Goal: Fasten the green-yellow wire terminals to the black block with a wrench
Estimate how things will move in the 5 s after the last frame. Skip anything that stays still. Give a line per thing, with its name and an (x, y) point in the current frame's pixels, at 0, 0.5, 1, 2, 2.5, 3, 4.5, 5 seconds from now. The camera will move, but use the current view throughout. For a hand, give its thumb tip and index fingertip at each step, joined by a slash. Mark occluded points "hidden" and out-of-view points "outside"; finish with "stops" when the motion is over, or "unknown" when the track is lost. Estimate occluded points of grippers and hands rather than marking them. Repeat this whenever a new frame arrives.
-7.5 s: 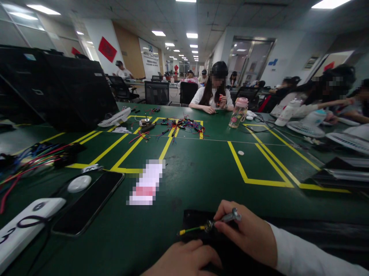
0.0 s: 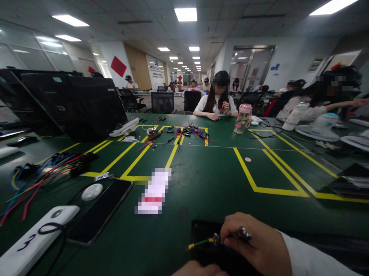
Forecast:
silver wrench: (232, 235) (233, 234) (239, 237) (237, 221) (236, 238) (232, 230) (232, 239) (242, 227)
right hand: (227, 239)/(225, 245) (228, 238)/(224, 240) (231, 239)/(230, 242) (232, 227)/(229, 231) (232, 239)/(229, 242) (232, 234)/(229, 237) (229, 243)/(225, 243) (235, 228)/(236, 231)

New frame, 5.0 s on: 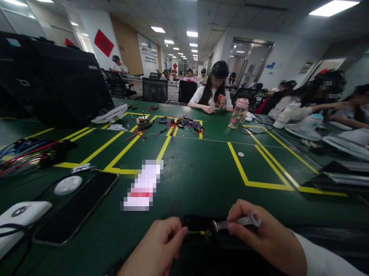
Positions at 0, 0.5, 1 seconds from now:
silver wrench: (236, 223) (234, 235) (226, 227)
right hand: (230, 224)/(231, 227) (226, 234)/(227, 235) (225, 233)/(223, 232)

